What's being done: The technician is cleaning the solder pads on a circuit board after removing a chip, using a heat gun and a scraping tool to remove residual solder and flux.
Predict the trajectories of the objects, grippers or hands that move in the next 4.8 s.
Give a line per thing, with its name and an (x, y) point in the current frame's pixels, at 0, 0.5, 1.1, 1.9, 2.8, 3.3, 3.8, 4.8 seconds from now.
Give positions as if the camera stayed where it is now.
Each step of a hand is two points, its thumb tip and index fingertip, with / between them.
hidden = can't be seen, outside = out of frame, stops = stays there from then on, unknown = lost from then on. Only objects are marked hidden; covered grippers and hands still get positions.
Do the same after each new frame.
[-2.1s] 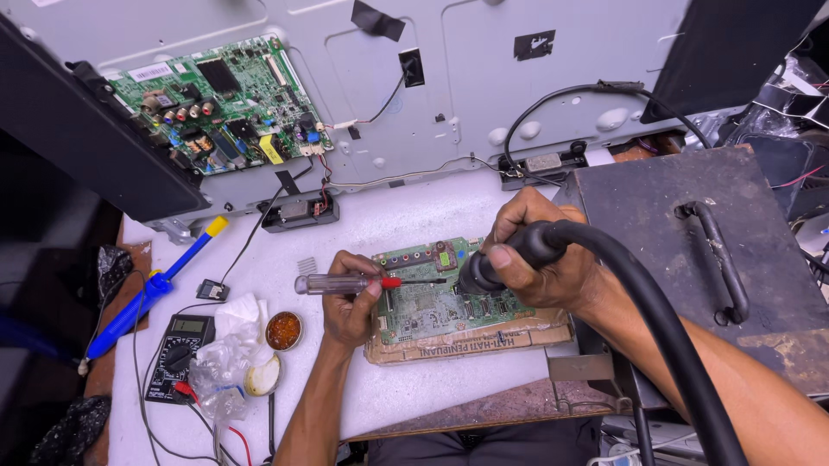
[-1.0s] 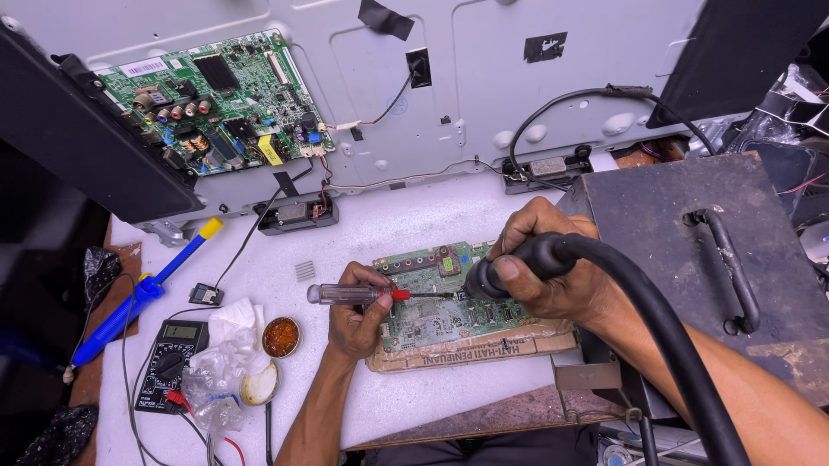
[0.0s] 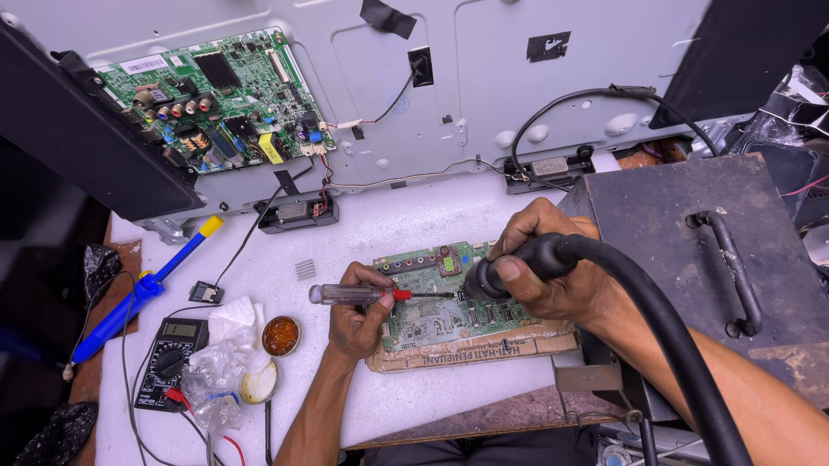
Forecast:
right hand: (494, 255)/(508, 251) (491, 262)/(508, 260) (493, 259)/(507, 255) (498, 259)/(513, 258) (497, 265)/(516, 261) (485, 274)/(504, 265) (498, 271)/(518, 267) (493, 274)/(518, 268)

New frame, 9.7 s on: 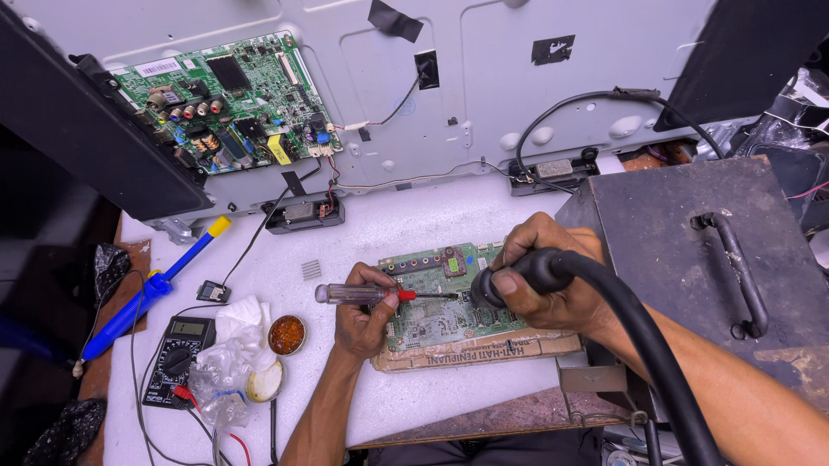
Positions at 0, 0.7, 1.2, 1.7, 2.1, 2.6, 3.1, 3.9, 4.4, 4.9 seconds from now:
screwdriver with clear handle and red collar: (386, 295) (384, 291) (383, 292) (384, 291) (384, 291) (384, 284) (376, 275) stops
left hand: (388, 295)/(382, 285) (386, 290)/(381, 282) (384, 289)/(379, 282) (385, 289)/(380, 283) (385, 289)/(381, 283) (391, 280)/(389, 273) (379, 272)/(383, 265) (384, 272)/(390, 265) (381, 270)/(382, 260) (372, 266)/(386, 262)
right hand: (495, 269)/(515, 265) (494, 272)/(513, 264) (493, 269)/(512, 263) (499, 264)/(518, 262) (490, 274)/(507, 270) (496, 267)/(514, 261) (500, 264)/(517, 261) (503, 254)/(515, 253) (492, 265)/(506, 261) (490, 265)/(505, 261)

